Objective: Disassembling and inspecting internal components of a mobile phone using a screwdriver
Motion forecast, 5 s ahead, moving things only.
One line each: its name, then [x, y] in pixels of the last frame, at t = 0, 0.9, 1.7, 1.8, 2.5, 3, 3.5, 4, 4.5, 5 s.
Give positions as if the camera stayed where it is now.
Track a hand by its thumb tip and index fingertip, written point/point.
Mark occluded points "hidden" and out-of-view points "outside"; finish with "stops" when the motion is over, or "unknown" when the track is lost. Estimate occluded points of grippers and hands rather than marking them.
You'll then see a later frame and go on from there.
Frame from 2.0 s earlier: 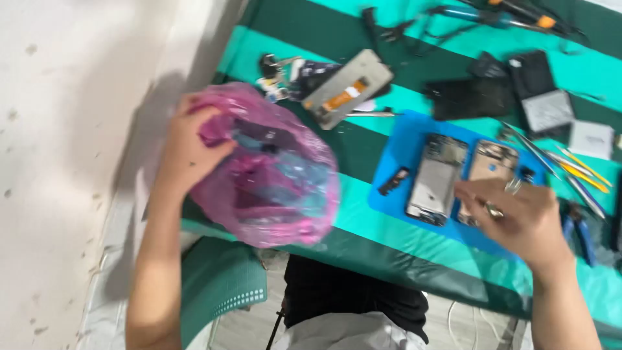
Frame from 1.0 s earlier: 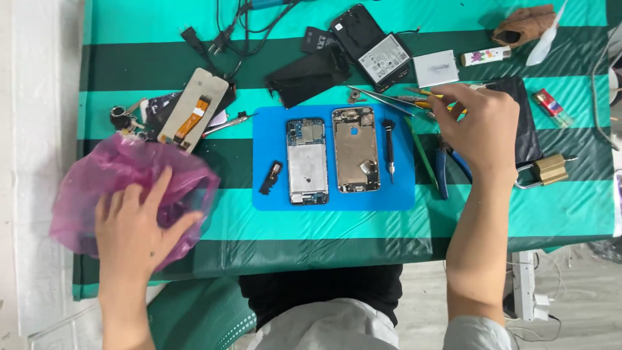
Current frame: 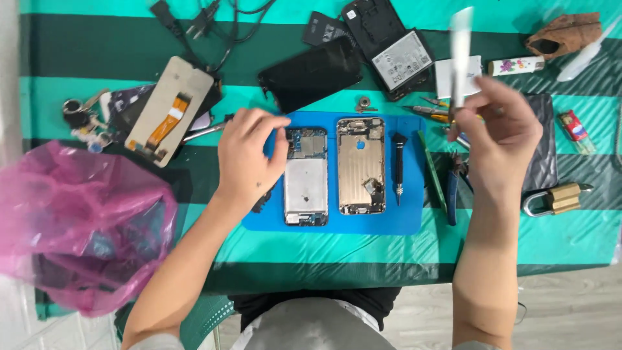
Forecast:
black phone screen with silver backplate: [310, 75] [310, 75] [310, 75] [310, 75] [310, 75] [310, 75] [313, 73] [302, 59] [264, 117] [283, 154]
metal tweezers: [460, 60] [474, 74] [458, 82] [458, 82] [455, 82] [450, 86] [457, 96] [463, 94] [448, 97] [442, 96]
left hand: [280, 127]/[288, 123] [275, 132]/[287, 117] [279, 114]/[271, 109] [279, 113]/[271, 108] [258, 116]/[260, 104] [259, 116]/[261, 103] [298, 107]/[294, 77] [293, 103]/[288, 39] [214, 153]/[287, 120] [224, 178]/[298, 154]
right hand: [459, 108]/[475, 83] [467, 95]/[474, 97] [456, 100]/[465, 98] [455, 99]/[465, 99] [453, 102]/[463, 102] [450, 104]/[461, 104] [455, 108]/[461, 105] [459, 112]/[467, 105] [449, 111]/[456, 106] [443, 112]/[453, 108]

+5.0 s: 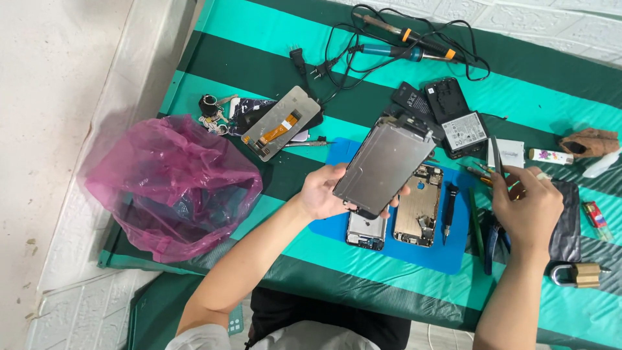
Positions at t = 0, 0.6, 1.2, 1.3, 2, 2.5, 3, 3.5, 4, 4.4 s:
black phone screen with silver backplate: [386, 165] [380, 164] [385, 173] [386, 173] [385, 170] [375, 136] [376, 134] [393, 143] [394, 146] [386, 147]
black precision screwdriver: [449, 211] [449, 211] [449, 211] [449, 211] [449, 211] [449, 211] [449, 211] [453, 212] [487, 173] [455, 192]
metal tweezers: [498, 159] [496, 158] [497, 160] [497, 160] [494, 165] [506, 170] [509, 168] [501, 165] stops
left hand: [348, 168]/[400, 167] [343, 180]/[377, 183] [345, 187]/[368, 184] [343, 187]/[378, 176] [348, 185]/[398, 165] [350, 154]/[386, 142] [355, 148]/[379, 129] [374, 175]/[388, 143] [379, 174]/[393, 144] [387, 187]/[384, 142]
right hand: [495, 173]/[503, 171] [495, 172]/[503, 172] [494, 171]/[502, 172] [495, 172]/[501, 172] [492, 179]/[498, 178] [504, 182]/[507, 175] [507, 179]/[511, 166] [455, 208]/[466, 185] [490, 186]/[492, 176] [449, 196]/[452, 187]

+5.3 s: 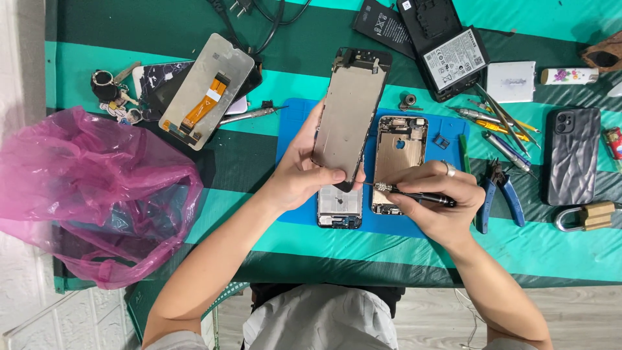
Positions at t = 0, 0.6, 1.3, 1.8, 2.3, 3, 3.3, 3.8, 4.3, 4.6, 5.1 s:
black phone screen with silver backplate: [350, 118] [344, 111] [344, 111] [341, 112] [340, 111] [342, 113] [339, 111] stops
black precision screwdriver: [416, 194] [415, 185] [415, 182] [414, 181] [414, 176] [413, 174] stops
left hand: [349, 180]/[339, 90] [351, 174]/[318, 80] [349, 168]/[309, 80] [353, 171]/[312, 79] [349, 165]/[310, 87] [346, 166]/[308, 90] [339, 161]/[301, 86] [337, 164]/[300, 91] [348, 167]/[306, 89] [338, 163]/[299, 89] [349, 167]/[304, 87]
right hand: [387, 197]/[401, 191] [391, 187]/[402, 184] [390, 184]/[400, 178] [389, 185]/[401, 176] [395, 169]/[393, 160] [402, 169]/[404, 140] [405, 166]/[403, 137] [408, 170]/[410, 129] [403, 178]/[411, 130] [405, 164]/[402, 142] [405, 167]/[404, 153]

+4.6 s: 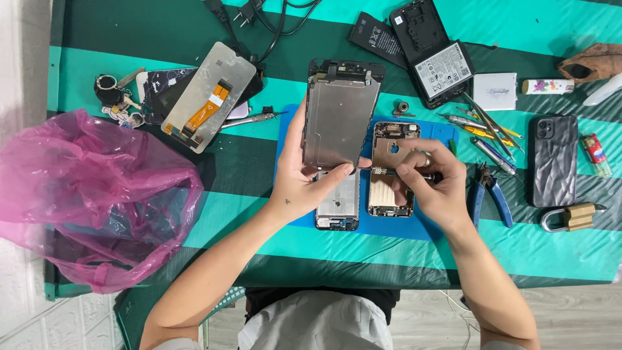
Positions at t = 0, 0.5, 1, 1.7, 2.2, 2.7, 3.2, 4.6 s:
black phone screen with silver backplate: [340, 117] [338, 115] [337, 116] [289, 74] [286, 74] [281, 68] stops
black precision screwdriver: [406, 174] [407, 173] [409, 174] [435, 163] [408, 130] [361, 126] [349, 126] [330, 133]
left hand: [339, 165]/[302, 94] [349, 168]/[307, 91] [348, 170]/[312, 99] [316, 116]/[265, 61] [313, 111]/[264, 62] [308, 107]/[257, 56] stops
right hand: [401, 166]/[398, 145] [401, 169]/[400, 156] [402, 172]/[402, 156] [412, 169]/[420, 162] [391, 136]/[391, 127] [346, 132]/[368, 102] [342, 134]/[365, 105] [323, 143]/[326, 119]

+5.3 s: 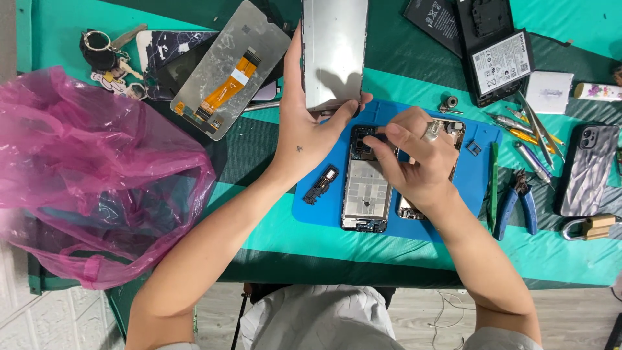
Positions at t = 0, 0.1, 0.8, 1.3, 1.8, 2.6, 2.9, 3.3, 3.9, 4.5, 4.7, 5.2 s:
black phone screen with silver backplate: [334, 49] [334, 47] [335, 48] [336, 49] [382, 88] [388, 105] [387, 105] [387, 106] [383, 102] [371, 95] [370, 96] [382, 96]
black precision screwdriver: [385, 138] [386, 138] [390, 137] [432, 116] [474, 143] [475, 177] [476, 182] [474, 185] [475, 193] [465, 162] [467, 162] [449, 158]
left hand: [355, 99]/[309, 29] [353, 99]/[309, 28] [353, 101]/[309, 30] [356, 103]/[309, 30] [386, 153]/[353, 61] [393, 177]/[358, 76] [392, 177]/[356, 77] [391, 177]/[354, 78] [390, 172]/[347, 77] [388, 160]/[335, 74] [388, 161]/[332, 77] [388, 156]/[347, 66]
right hand: [369, 140]/[391, 131] [366, 143]/[397, 130] [372, 137]/[401, 124] [413, 121]/[462, 95] [482, 137]/[506, 112] [481, 180]/[516, 162] [479, 185]/[524, 171] [475, 187]/[521, 171] [476, 195]/[524, 191] [470, 165]/[523, 146] [480, 164]/[507, 148] [447, 164]/[454, 154]

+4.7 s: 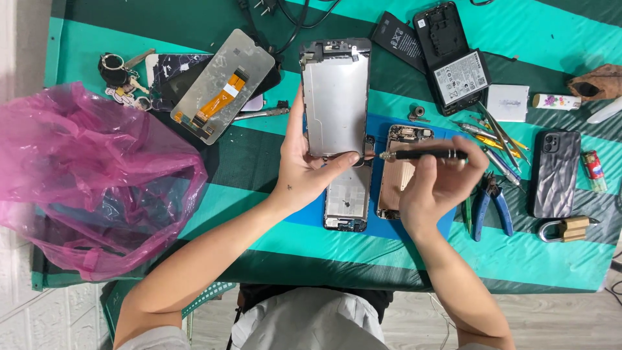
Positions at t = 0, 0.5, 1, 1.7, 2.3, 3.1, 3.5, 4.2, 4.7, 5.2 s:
black phone screen with silver backplate: [335, 100] [342, 98] [345, 98] [347, 99] [350, 103] [352, 107] [349, 105] [349, 106] [353, 112] [352, 112]
black precision screwdriver: [422, 155] [409, 154] [409, 158] [408, 163] stops
left hand: [354, 156]/[304, 85] [351, 150]/[313, 75] [351, 149]/[314, 75] [353, 152]/[314, 77] [354, 154]/[317, 78] [356, 156]/[321, 82] [356, 156]/[320, 81] [354, 153]/[316, 72] [352, 156]/[317, 73] [356, 158]/[321, 77]
right hand: [431, 155]/[454, 141] [407, 158]/[414, 150] [387, 170]/[402, 144] [383, 168]/[398, 157] [387, 170]/[390, 154] [386, 167]/[396, 155] [385, 168]/[396, 158] [379, 171]/[388, 149] [387, 165]/[389, 163] [390, 162]/[389, 162]

